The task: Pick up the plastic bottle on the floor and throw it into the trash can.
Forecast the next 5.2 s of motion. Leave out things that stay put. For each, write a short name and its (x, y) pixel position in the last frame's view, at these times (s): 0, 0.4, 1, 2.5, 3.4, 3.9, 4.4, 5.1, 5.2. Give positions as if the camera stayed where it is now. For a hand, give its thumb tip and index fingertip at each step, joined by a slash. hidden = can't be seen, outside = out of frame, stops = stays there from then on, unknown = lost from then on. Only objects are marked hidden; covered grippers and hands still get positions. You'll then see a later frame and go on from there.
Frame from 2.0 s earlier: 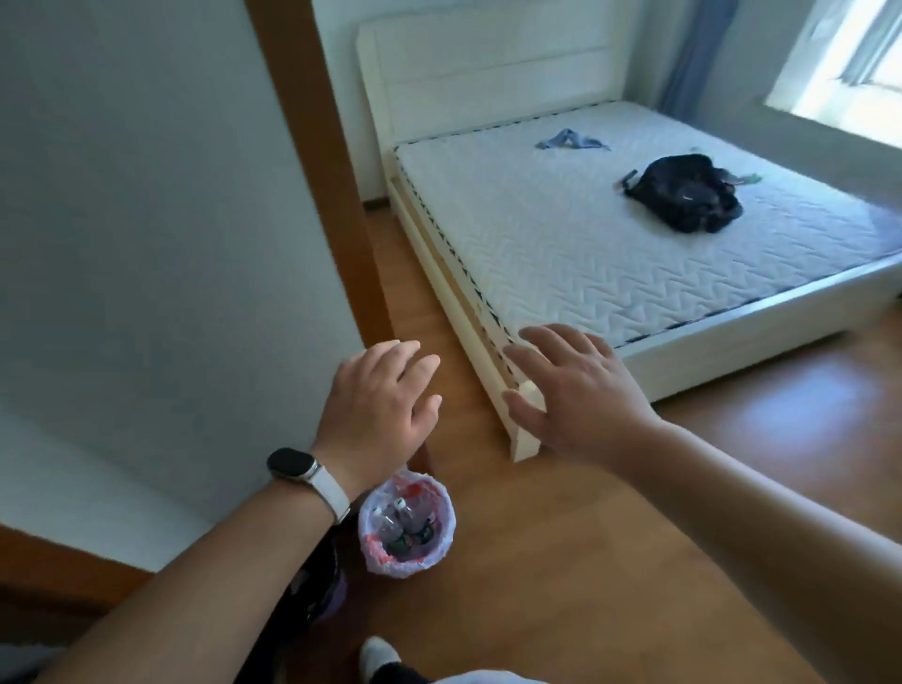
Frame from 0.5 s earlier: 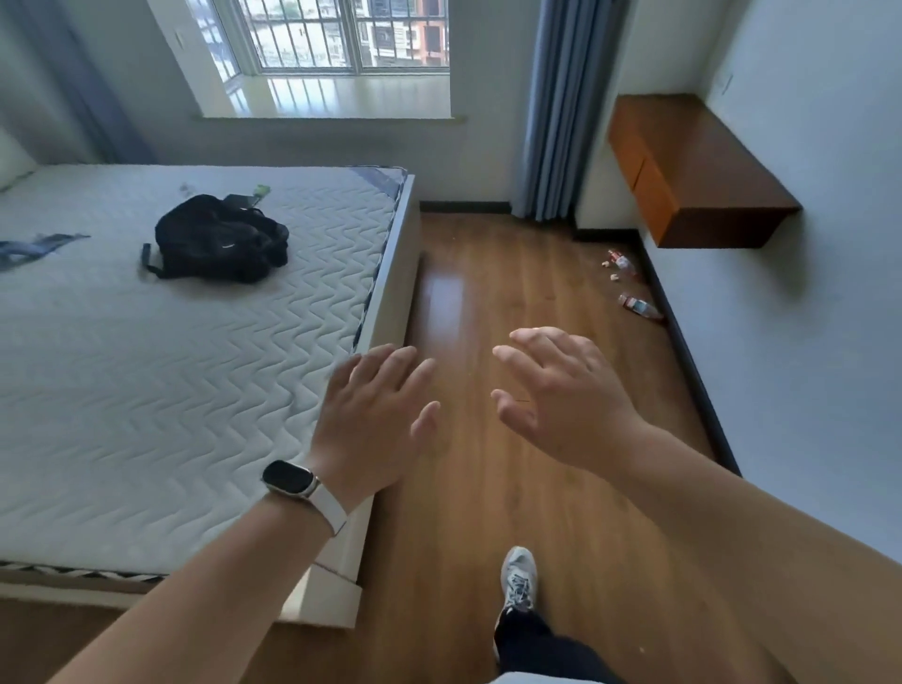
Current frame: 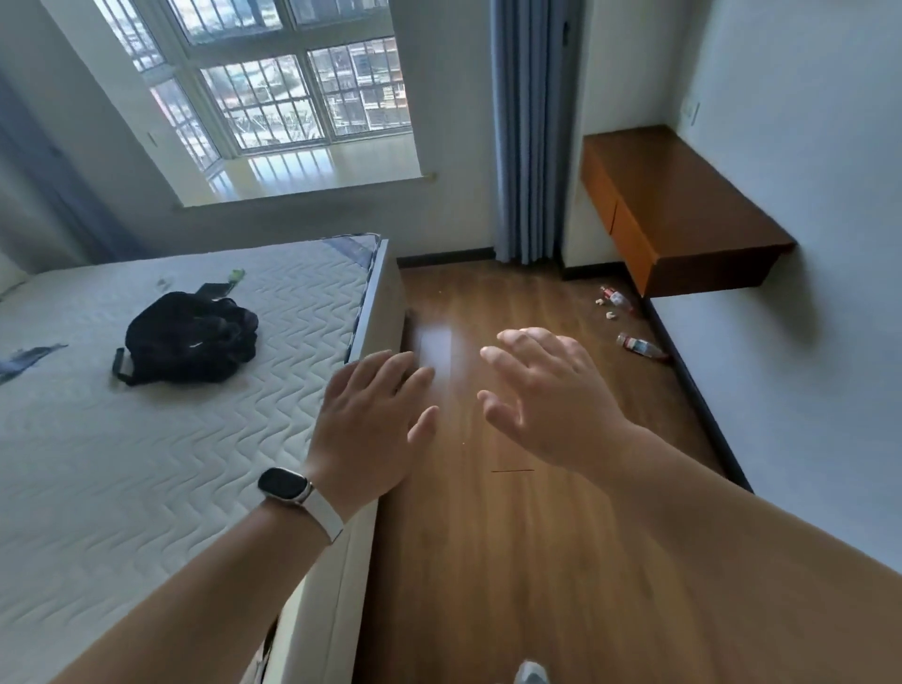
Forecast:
left hand: (427, 410)/(420, 374) (476, 329)/(473, 306) (442, 211)/(446, 197) (536, 119)/(540, 114) (553, 164)/(562, 163) (568, 247)/(575, 245) (582, 294)/(587, 291) (595, 303)/(598, 303) (593, 302)/(595, 302)
right hand: (487, 396)/(493, 357) (545, 322)/(554, 303) (488, 203)/(503, 198) (556, 119)/(566, 121) (568, 171)/(577, 177) (575, 250)/(582, 254) (595, 299)/(603, 300) (603, 318)/(606, 316) (602, 315)/(605, 313)

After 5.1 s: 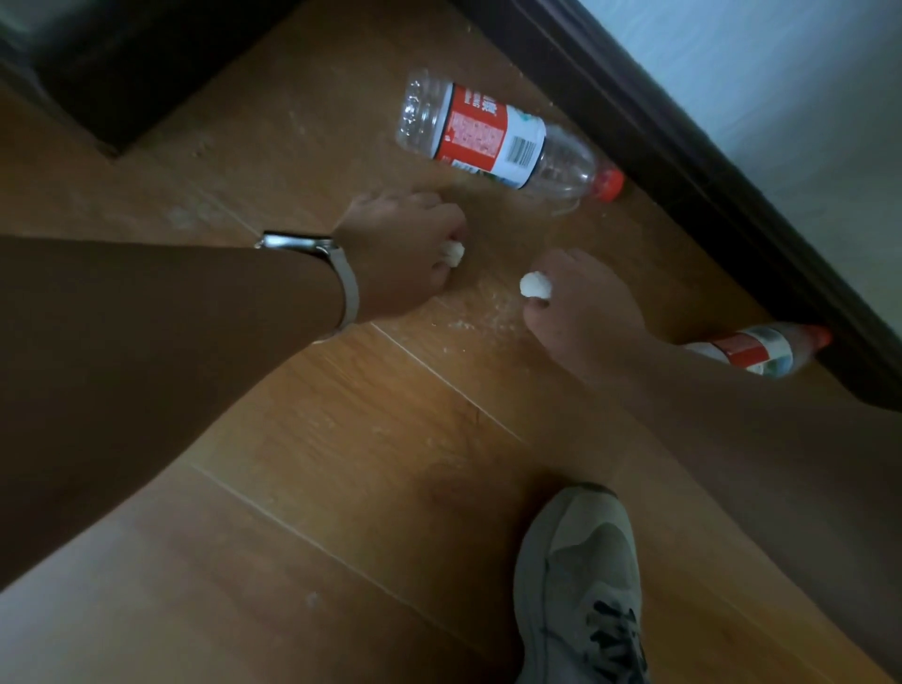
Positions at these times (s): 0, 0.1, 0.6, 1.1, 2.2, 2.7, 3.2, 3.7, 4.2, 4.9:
crumpled off-white paper ball: (451, 254) (444, 254) outside hidden hidden hidden hidden hidden hidden hidden
crumpled white paper ball: (536, 286) (530, 282) (307, 88) hidden hidden hidden hidden hidden hidden hidden
left hand: (453, 248)/(452, 231) (449, 253)/(446, 239) outside unknown
right hand: (534, 302)/(536, 282) (527, 298)/(531, 279) (291, 118)/(323, 113) unknown

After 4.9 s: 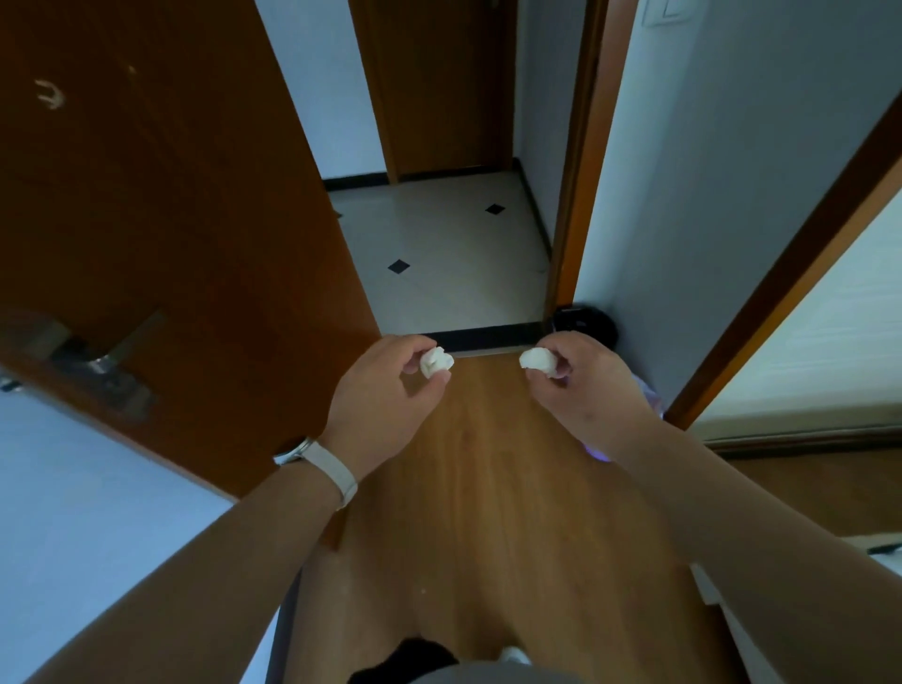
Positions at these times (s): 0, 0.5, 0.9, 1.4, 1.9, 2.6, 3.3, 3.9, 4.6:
crumpled off-white paper ball: (435, 362) (404, 262) (396, 215) (462, 203) (543, 192) (574, 249) (575, 325) hidden hidden
crumpled white paper ball: (538, 361) (490, 270) (467, 227) (518, 217) (587, 207) (594, 267) (584, 339) hidden hidden
left hand: (446, 375)/(436, 346) (410, 271)/(408, 254) (397, 221)/(400, 212) (463, 209)/(465, 199) (543, 195)/(544, 191) (573, 251)/(577, 250) (572, 326)/(580, 325) (583, 282)/(591, 283) (610, 209)/(627, 213)
right hand: (532, 370)/(535, 349) (485, 276)/(490, 272) (461, 230)/(466, 228) (515, 219)/(519, 217) (584, 208)/(589, 207) (591, 265)/(596, 268) (580, 341)/(589, 341) (589, 297)/(599, 303) (607, 226)/(622, 238)

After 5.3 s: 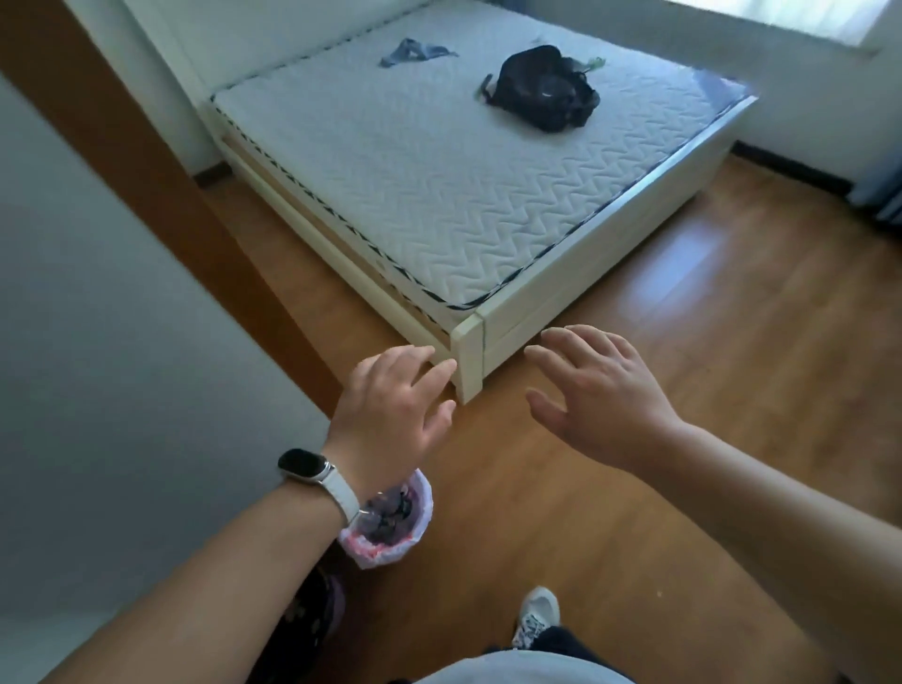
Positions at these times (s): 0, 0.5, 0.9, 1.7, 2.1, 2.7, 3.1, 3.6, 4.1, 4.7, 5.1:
left hand: (445, 404)/(445, 367) (689, 299)/(690, 266) (793, 244)/(805, 218) (881, 94)/(891, 85) outside outside outside outside outside outside outside
right hand: (531, 393)/(535, 356) (787, 320)/(795, 288) outside outside outside outside outside outside outside outside outside

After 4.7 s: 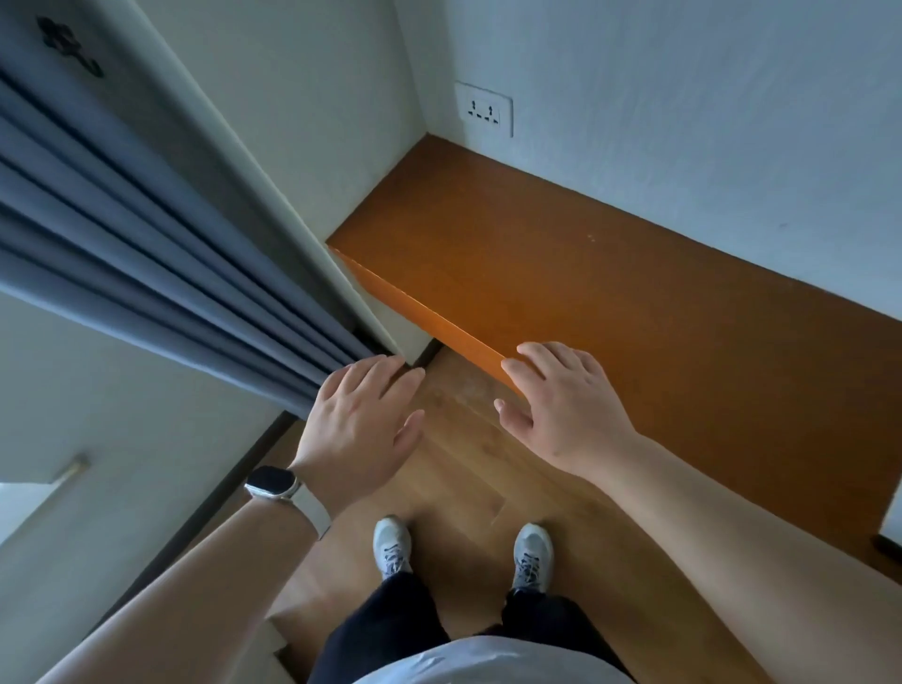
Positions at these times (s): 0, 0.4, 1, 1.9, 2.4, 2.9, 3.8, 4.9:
red-capped plastic bottle with barcode label: (497, 358) (497, 358) (497, 358) (504, 359) (506, 364) (500, 379) (392, 394) (375, 223)
red-capped plastic bottle with green picture label: (593, 411) (593, 411) (593, 411) (589, 408) (601, 410) (591, 416) (456, 399) (446, 302)
left hand: (415, 411)/(413, 374) (387, 403)/(390, 372) (435, 405)/(438, 387) (487, 377)/(489, 358) (492, 379)/(492, 362) (487, 396)/(489, 380) (385, 428)/(375, 404) (333, 282)/(329, 234)
right hand: (500, 398)/(511, 372) (460, 403)/(477, 382) (463, 421)/(473, 409) (534, 419)/(541, 400) (560, 426)/(556, 402) (546, 420)/(549, 402) (423, 409)/(436, 379) (345, 282)/(386, 238)

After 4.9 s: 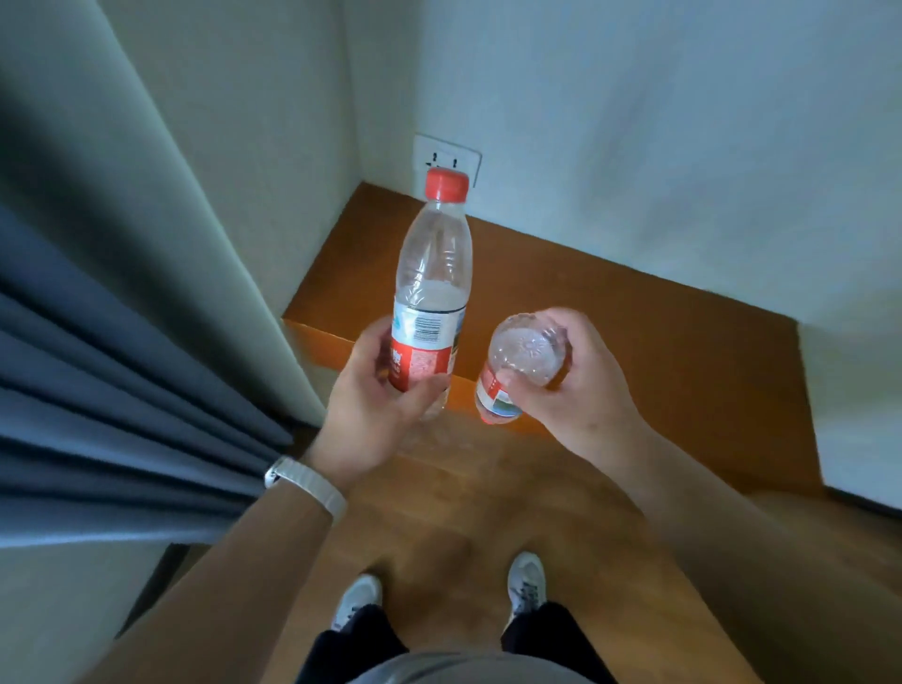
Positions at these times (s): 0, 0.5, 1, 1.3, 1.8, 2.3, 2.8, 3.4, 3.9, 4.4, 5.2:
red-capped plastic bottle with barcode label: (430, 296) (663, 346) outside outside outside outside outside outside outside outside outside
red-capped plastic bottle with green picture label: (514, 367) (753, 483) outside outside outside outside outside outside outside outside outside
left hand: (449, 377)/(407, 319) (642, 440)/(638, 352) outside outside outside outside outside outside outside outside outside
right hand: (496, 377)/(529, 319) (763, 484)/(849, 442) outside unknown

